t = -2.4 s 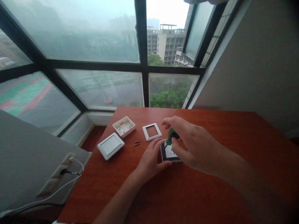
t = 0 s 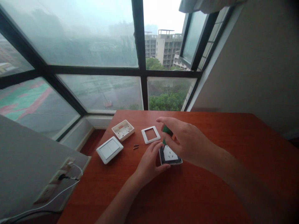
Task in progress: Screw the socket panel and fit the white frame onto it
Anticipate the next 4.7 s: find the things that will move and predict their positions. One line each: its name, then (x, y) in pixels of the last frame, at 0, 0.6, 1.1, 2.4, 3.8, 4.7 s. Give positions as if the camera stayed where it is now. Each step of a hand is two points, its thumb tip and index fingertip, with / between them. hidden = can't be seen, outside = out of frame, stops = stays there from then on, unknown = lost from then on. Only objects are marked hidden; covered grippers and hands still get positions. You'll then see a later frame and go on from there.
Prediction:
green-handled screwdriver: (165, 135) (170, 135) (169, 134) (166, 137) (167, 136) (183, 142)
right hand: (165, 134)/(157, 121) (165, 131)/(170, 128) (164, 129)/(168, 121) (165, 139)/(159, 127) (166, 139)/(159, 130) (188, 143)/(184, 141)

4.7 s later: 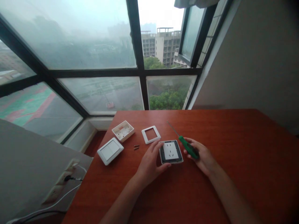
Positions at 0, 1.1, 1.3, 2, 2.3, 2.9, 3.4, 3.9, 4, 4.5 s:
green-handled screwdriver: (184, 141) (184, 142) (185, 142) (179, 144) (179, 145) stops
white square frame: (151, 134) (153, 129) (165, 138) (171, 150) stops
left hand: (168, 165)/(165, 144) (152, 139)/(153, 139) (162, 150)/(163, 150) (160, 150)/(159, 142) (160, 151)/(160, 142) (159, 150)/(156, 143) (161, 151)/(159, 142) (167, 162)/(163, 140) (166, 162)/(165, 141) (167, 164)/(166, 144)
right hand: (189, 142)/(185, 140) (183, 146)/(182, 143) (182, 146)/(182, 145) (177, 151)/(175, 142) (178, 152)/(175, 142) (178, 149)/(176, 144) (178, 149)/(176, 149) stops

